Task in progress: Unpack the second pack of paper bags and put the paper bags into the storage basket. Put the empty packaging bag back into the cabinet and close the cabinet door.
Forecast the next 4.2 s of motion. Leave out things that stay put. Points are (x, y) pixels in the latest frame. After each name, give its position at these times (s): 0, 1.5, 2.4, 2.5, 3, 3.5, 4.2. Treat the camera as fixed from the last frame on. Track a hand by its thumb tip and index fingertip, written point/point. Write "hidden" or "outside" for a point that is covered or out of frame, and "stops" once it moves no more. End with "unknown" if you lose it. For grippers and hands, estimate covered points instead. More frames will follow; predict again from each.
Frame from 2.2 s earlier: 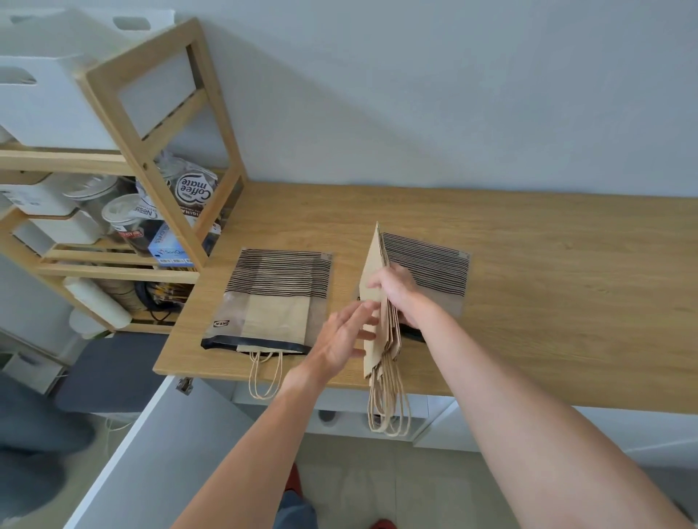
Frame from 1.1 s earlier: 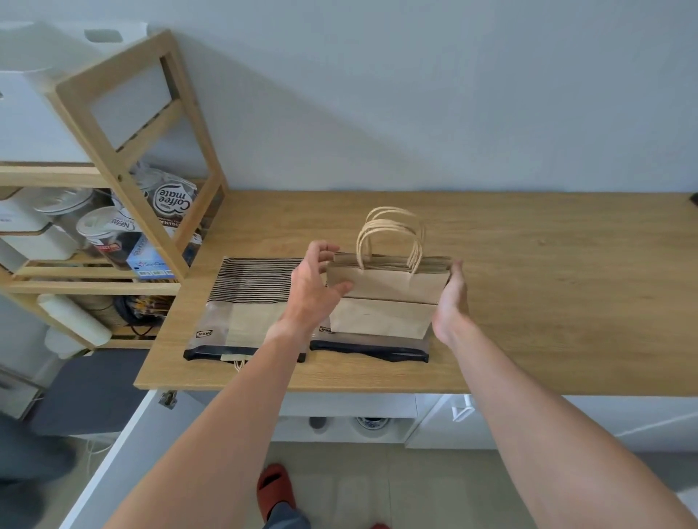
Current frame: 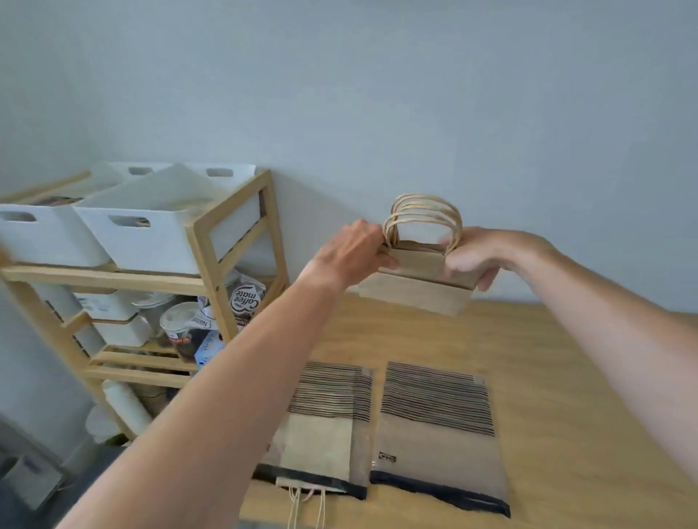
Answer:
stack of brown paper bags: (420, 278) (181, 195) (175, 197) (175, 197) hidden hidden hidden
striped plastic zip bag with paper bags: (321, 425) (321, 425) (321, 425) (321, 425) (313, 411) (290, 470) outside
left hand: (393, 262)/(381, 254) (163, 216)/(180, 211) (290, 198)/(286, 178) (299, 230)/(294, 210) (285, 422)/(266, 406) (263, 494)/(256, 477) outside
right hand: (447, 275)/(434, 270) (205, 241)/(198, 211) (299, 234)/(324, 212) (314, 259)/(339, 237) (322, 431)/(346, 400) (308, 506)/(338, 478) outside

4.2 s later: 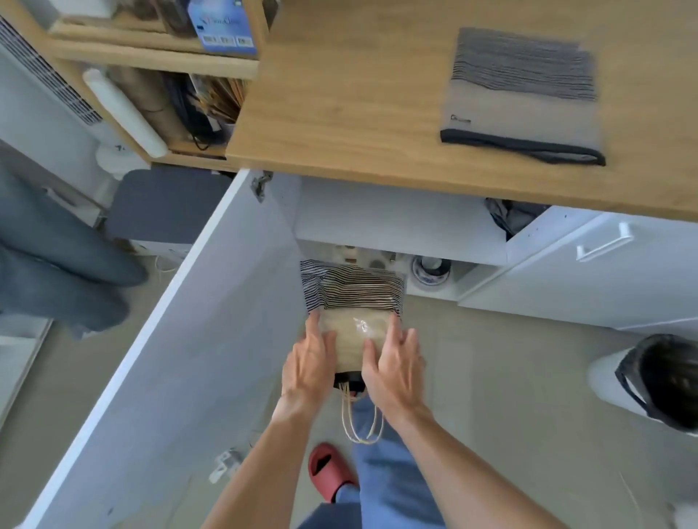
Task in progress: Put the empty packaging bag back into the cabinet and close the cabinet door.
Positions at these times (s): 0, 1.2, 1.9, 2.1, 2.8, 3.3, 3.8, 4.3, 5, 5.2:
striped plastic zip bag with paper bags: (351, 316) (354, 199) stops
empty striped plastic zip bag: (523, 96) (523, 96) (523, 96) (522, 96) (501, 180) (460, 319) (441, 232) (432, 208) (434, 214) (434, 214)
left hand: (326, 328)/(316, 304) (335, 214)/(320, 193) (436, 143)/(432, 131) (465, 107)/(455, 97) (464, 174)/(452, 123) (423, 324)/(415, 281) (418, 230)/(405, 201) (411, 217)/(396, 193) (190, 475)/(151, 442) outside
right hand: (367, 345)/(390, 320) (357, 237)/(379, 212) (486, 167)/(505, 146) (551, 123)/(578, 106) (552, 196)/(587, 161) (477, 363)/(499, 325) (463, 253)/(472, 234) (448, 225)/(465, 208) (246, 416)/(254, 368) (150, 503)/(135, 445)

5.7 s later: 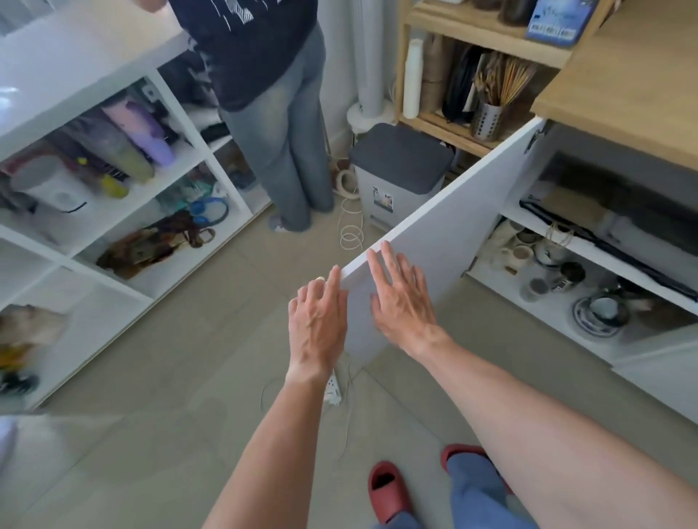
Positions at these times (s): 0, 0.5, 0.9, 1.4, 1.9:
white cabinet door: (436, 240) (467, 275) (505, 288) (518, 263) (515, 243)
left hand: (339, 290)/(335, 271) (491, 367)/(487, 387) outside outside outside
right hand: (380, 296)/(374, 252) (533, 359)/(533, 326) outside outside outside

